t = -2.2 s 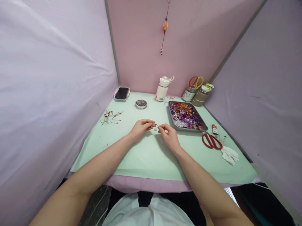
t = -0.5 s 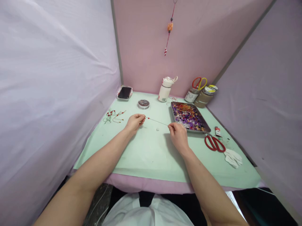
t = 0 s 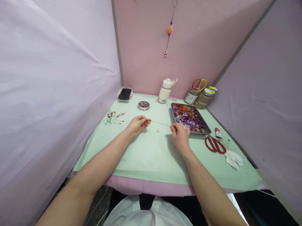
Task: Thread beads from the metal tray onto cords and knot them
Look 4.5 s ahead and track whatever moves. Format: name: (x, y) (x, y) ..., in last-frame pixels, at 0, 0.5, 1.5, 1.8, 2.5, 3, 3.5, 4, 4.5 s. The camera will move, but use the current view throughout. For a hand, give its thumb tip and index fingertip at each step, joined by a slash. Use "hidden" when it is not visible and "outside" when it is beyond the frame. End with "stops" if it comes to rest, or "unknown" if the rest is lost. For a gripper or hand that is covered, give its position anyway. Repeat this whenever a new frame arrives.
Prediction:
thin green cord: (159, 124) (159, 127) (162, 131) (162, 131) (157, 127) (154, 127) (156, 126) stops
left hand: (148, 117)/(146, 119) (147, 126)/(145, 126) (161, 130)/(163, 130) (160, 132)/(161, 132) (155, 127)/(156, 128) (152, 126)/(153, 127) (153, 126)/(155, 127) stops
right hand: (172, 127)/(170, 129) (174, 127)/(171, 129) (164, 131)/(164, 134) (164, 131)/(163, 134) (165, 131)/(163, 131) (160, 131)/(158, 128) (159, 127)/(158, 125) stops

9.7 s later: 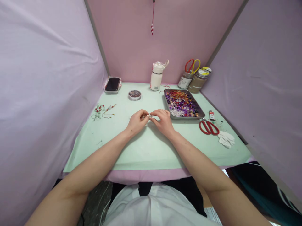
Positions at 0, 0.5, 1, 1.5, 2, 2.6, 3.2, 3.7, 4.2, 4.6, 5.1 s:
thin green cord: (149, 116) (150, 115) (152, 115) (155, 112) (155, 111) (151, 119) (150, 121) (156, 118) stops
pale round bead: (150, 116) (149, 115) (148, 115) (145, 117) (144, 116) (142, 119) (139, 123) hidden hidden hidden hidden
left hand: (148, 117)/(149, 116) (149, 115)/(148, 113) (149, 114)/(147, 113) (146, 115)/(147, 116) (145, 115)/(145, 116) (142, 123)/(142, 122) (147, 120)/(148, 114) (156, 118)/(157, 119) (153, 118)/(155, 120) stops
right hand: (150, 117)/(150, 115) (151, 117)/(150, 114) (156, 115)/(154, 117) (165, 110)/(164, 111) (169, 108)/(167, 109) (164, 115)/(162, 116) (160, 117)/(160, 119) (159, 118)/(158, 120) (158, 117)/(156, 116) (157, 117)/(156, 119) (158, 116)/(157, 119)

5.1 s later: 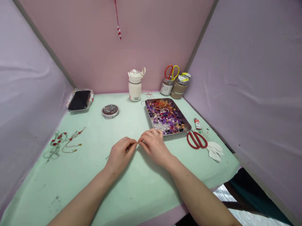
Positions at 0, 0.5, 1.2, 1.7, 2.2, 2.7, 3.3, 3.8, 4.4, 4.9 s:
right hand: (140, 142)/(140, 145) (161, 134)/(159, 136) (174, 123)/(172, 126) (175, 124)/(173, 127) (138, 137)/(138, 136) (136, 140)/(137, 139) (136, 141)/(137, 139) stops

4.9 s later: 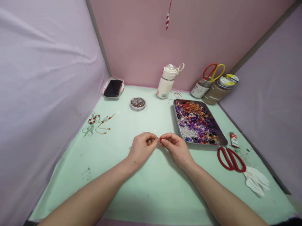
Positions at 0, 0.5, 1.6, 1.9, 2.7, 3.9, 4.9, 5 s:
thin green cord: (159, 139) (159, 139) (160, 139) (160, 139) (153, 145) (162, 145) stops
small red bead: (161, 139) (161, 139) (159, 139) (157, 140) hidden (160, 143) (161, 146) (161, 146)
left hand: (156, 140)/(158, 142) (158, 140)/(160, 141) (157, 141)/(159, 142) (156, 141)/(158, 141) (147, 143)/(148, 145) (158, 146)/(160, 136) (162, 144)/(163, 142) (161, 143)/(162, 142)
right hand: (161, 140)/(161, 139) (161, 140)/(161, 139) (161, 139)/(160, 142) (165, 138)/(164, 141) (167, 145)/(165, 141) (161, 146)/(160, 140) (162, 148)/(160, 140) (164, 147)/(162, 140)

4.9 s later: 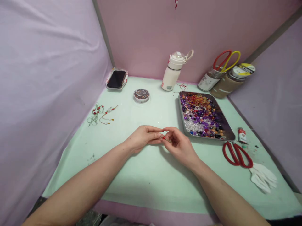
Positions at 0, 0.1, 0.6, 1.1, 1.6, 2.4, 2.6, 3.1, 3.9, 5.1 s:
thin green cord: (163, 136) (164, 135) (165, 135) (165, 138) (164, 136) (162, 134) (161, 134) (165, 139) (168, 144) (168, 139)
pale round bead: hidden hidden hidden hidden hidden hidden hidden (165, 142) (168, 147) (170, 147)
left hand: (165, 135)/(166, 133) (164, 134)/(165, 133) (164, 134)/(165, 135) (162, 137)/(164, 136) (162, 138)/(164, 140) (161, 134)/(160, 135) (159, 135)/(160, 137) (161, 138)/(164, 141) (163, 139)/(168, 140) (167, 138)/(167, 139)
right hand: (164, 140)/(163, 132) (167, 139)/(165, 132) (167, 136)/(166, 134) (167, 138)/(167, 133) (167, 136)/(167, 132) (166, 138)/(163, 139) (166, 139)/(163, 139) (165, 136)/(165, 139) (165, 139)/(168, 143) (166, 136)/(166, 138)

